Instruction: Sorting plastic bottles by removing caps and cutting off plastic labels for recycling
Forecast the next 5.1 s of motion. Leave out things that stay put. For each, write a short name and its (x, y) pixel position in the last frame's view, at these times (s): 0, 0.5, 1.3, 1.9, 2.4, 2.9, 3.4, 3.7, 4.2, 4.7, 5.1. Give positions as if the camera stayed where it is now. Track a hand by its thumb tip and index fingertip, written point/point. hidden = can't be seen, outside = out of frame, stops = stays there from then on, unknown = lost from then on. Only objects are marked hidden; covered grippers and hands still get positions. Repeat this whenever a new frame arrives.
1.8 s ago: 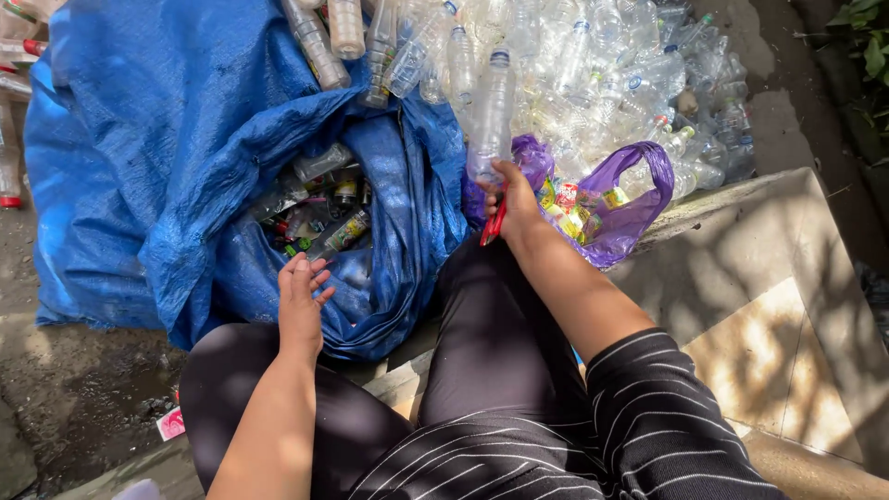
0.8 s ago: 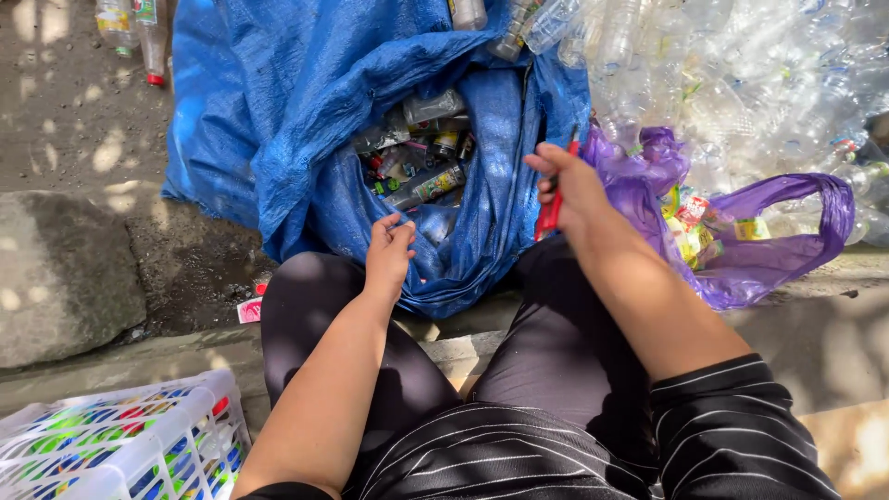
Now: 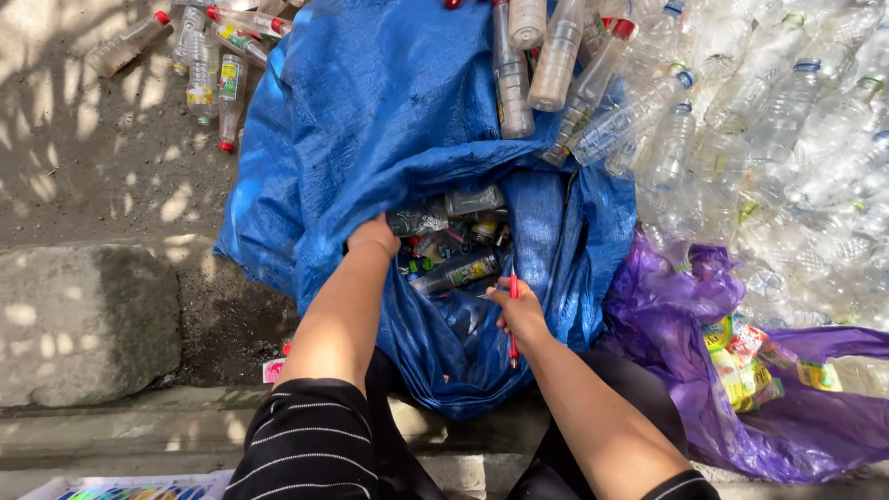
red utility knife: (513, 317) (506, 316) (498, 307) (507, 303) (517, 290) (504, 299) (518, 288) (541, 278) (547, 276) (540, 272) (541, 269)
large blue woven sack: (417, 201) (418, 173) (439, 145) (431, 198) (480, 144) (482, 132) (480, 154) (462, 183) (509, 177) (481, 162) (480, 149)
left hand: (398, 234)/(380, 217) (416, 180)/(400, 144) (473, 178)/(455, 152) (422, 298)/(422, 291) (466, 67)/(427, 33) (505, 120)/(485, 93) (482, 210)/(471, 199) (458, 324)/(444, 319) (452, 95)/(443, 79) (443, 119)/(432, 89) (478, 101)/(464, 71)
right hand: (489, 291)/(499, 285) (483, 291)/(487, 287) (482, 279)/(486, 277) (500, 265)/(514, 272) (512, 260)/(518, 262) (495, 272)/(501, 275) (515, 253)/(520, 255) (540, 243)/(547, 246) (551, 245)/(557, 243) (539, 239)/(542, 237) (540, 239)/(543, 238)

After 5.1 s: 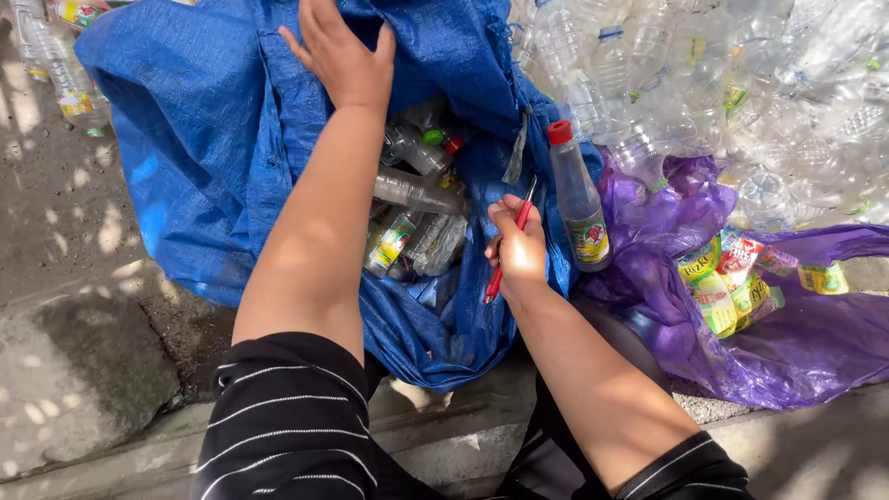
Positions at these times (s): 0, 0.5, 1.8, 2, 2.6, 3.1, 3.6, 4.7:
red utility knife: (510, 244) (507, 245) (517, 231) (515, 211) (523, 245) (531, 255) (515, 234) (516, 227)
clear bottle with yellow label: (393, 240) (393, 240) (393, 240) (393, 240) (393, 240) (393, 240) (406, 226) (313, 24)
left hand: (386, 35)/(349, 0) (366, 199)/(372, 172) (439, 109)/(439, 112) (479, 201)/(477, 191) (540, 193)/(538, 171) (442, 10)/(433, 2) (407, 265)/(382, 244) (277, 69)/(313, 34)
right hand: (499, 211)/(508, 202) (491, 210)/(502, 204) (508, 195)/(520, 188) (505, 174)/(514, 162) (540, 215)/(483, 175) (551, 242)/(492, 201) (527, 204)/(477, 179) (495, 206)/(491, 191)

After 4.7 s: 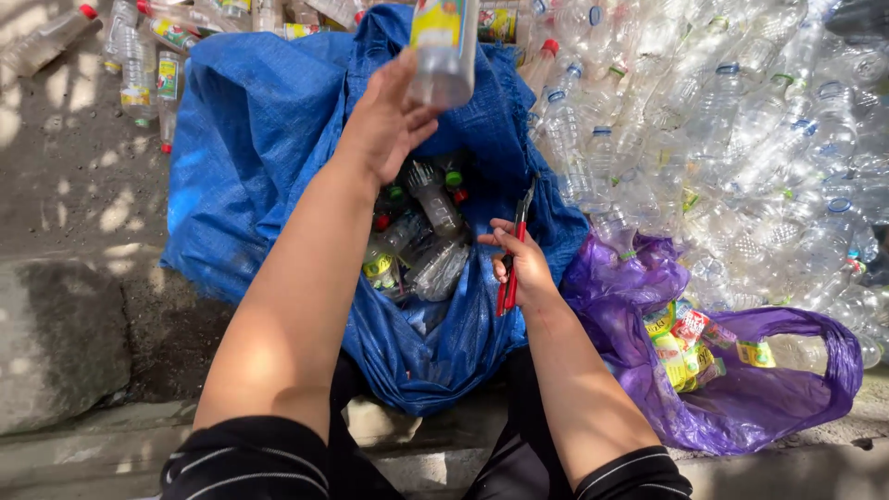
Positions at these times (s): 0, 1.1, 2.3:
red utility knife: (514, 253) (507, 254) (488, 270)
clear water bottle with blue label: (400, 233) (411, 229) (429, 302)
left hand: (402, 71)/(410, 63) (418, 243)/(398, 246) (442, 324)/(412, 287)
right hand: (502, 231)/(498, 222) (491, 225)/(490, 219) (451, 258)/(463, 263)

